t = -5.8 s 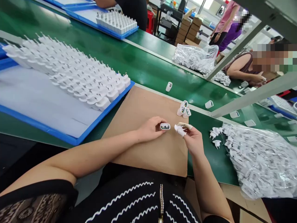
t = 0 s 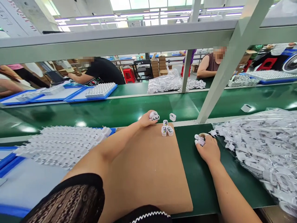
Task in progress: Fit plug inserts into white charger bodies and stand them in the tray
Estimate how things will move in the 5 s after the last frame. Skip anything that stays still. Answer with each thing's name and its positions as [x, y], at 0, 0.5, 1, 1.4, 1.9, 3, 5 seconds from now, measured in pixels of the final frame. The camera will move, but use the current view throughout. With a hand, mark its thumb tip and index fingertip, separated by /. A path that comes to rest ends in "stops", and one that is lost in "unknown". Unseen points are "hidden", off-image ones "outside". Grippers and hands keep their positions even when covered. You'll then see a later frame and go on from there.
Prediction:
white charger body: [152, 116] [139, 143] stops
white charger body: [155, 114] [148, 138] stops
white charger body: [156, 118] [152, 145] stops
white charger body: [173, 116] [173, 116] [164, 119] [161, 169] [150, 166] [151, 165] hidden
white plug insert: [200, 139] [195, 143] [201, 139] [196, 145] [165, 161] [159, 162] hidden
left hand: [158, 122]/[156, 114] [143, 149]/[149, 131] [163, 120]/[163, 116] [165, 167]/[166, 162] [163, 171]/[163, 162] [161, 168]/[162, 164] unknown
right hand: [199, 141]/[200, 137] [198, 148]/[197, 144] [198, 139]/[203, 135] [195, 145]/[194, 139] [163, 163]/[166, 158] [168, 163]/[161, 165] [183, 152]/[186, 144]

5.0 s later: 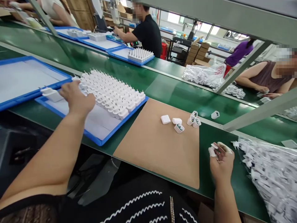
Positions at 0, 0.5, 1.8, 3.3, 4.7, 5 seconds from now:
white charger body: [165, 119] [167, 119] [169, 138] [77, 80] hidden hidden
white plug insert: [214, 149] [197, 148] [172, 137] [77, 77] hidden hidden
white charger body: [215, 115] [215, 115] [215, 115] [215, 115] [174, 142] [171, 142]
white plug insert: hidden [219, 158] [219, 158] [215, 157] [184, 145] [177, 143]
right hand: [210, 148]/[215, 143] [199, 147]/[195, 142] [179, 139]/[174, 137] [210, 158]/[217, 152] [185, 146]/[182, 142] [183, 144]/[178, 145]

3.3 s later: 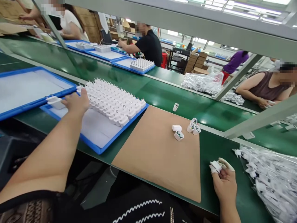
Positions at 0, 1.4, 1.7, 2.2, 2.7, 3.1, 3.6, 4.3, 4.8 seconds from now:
white charger body: [175, 107] [170, 148] [166, 147] [164, 146] [164, 145] [166, 147] [167, 150] [163, 151] [163, 150]
white plug insert: [216, 166] [183, 153] [176, 151] [175, 150] [175, 151] [175, 153] [176, 151] stops
left hand: [92, 82]/[92, 93] [176, 157]/[177, 153] [176, 156]/[174, 155] [176, 156]/[175, 154] [175, 156]/[175, 154] [176, 156]/[175, 156] [176, 157]/[173, 156] stops
right hand: [211, 167]/[218, 160] [185, 154]/[181, 150] [182, 153]/[177, 153] [183, 152]/[178, 154] [182, 152]/[177, 153] [182, 155]/[179, 159] [183, 154]/[181, 157] [182, 154]/[179, 155] [184, 153]/[179, 152]

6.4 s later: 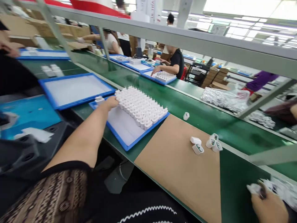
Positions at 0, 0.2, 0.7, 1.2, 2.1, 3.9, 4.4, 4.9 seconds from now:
white charger body: [186, 116] [186, 116] [185, 119] [192, 136] [187, 161] hidden hidden hidden
white plug insert: [255, 190] [247, 188] [237, 187] [237, 186] [191, 162] hidden hidden hidden
handful of white plug inserts: hidden hidden hidden hidden hidden hidden [281, 213] [257, 194]
left hand: [125, 100]/[122, 98] [129, 95]/[124, 94] [188, 125]/[188, 119] [192, 134]/[185, 131] [190, 169]/[189, 167] unknown
right hand: [252, 186]/[250, 181] [247, 189]/[244, 182] [237, 189]/[238, 181] [236, 184]/[238, 174] [198, 167]/[191, 157] unknown

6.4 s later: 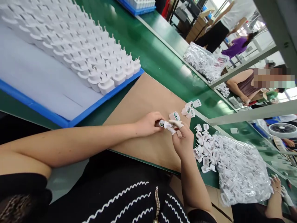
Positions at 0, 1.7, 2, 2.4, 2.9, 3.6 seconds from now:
white charger body: [163, 124] outside hidden hidden hidden hidden
white plug insert: [169, 126] outside hidden hidden hidden hidden
white charger body: [197, 103] [197, 103] [197, 103] [180, 88] [172, 125] [161, 128]
white plug insert: hidden [199, 141] [190, 138] [190, 137] [184, 133] [165, 129]
left hand: [162, 128]/[165, 125] outside outside [174, 92]/[176, 84] [167, 124]/[166, 118] [164, 134]/[162, 129]
right hand: [173, 130]/[169, 123] [196, 144]/[196, 143] [191, 140]/[189, 134] [194, 137]/[189, 132] [183, 133]/[185, 128] [170, 132]/[164, 125]

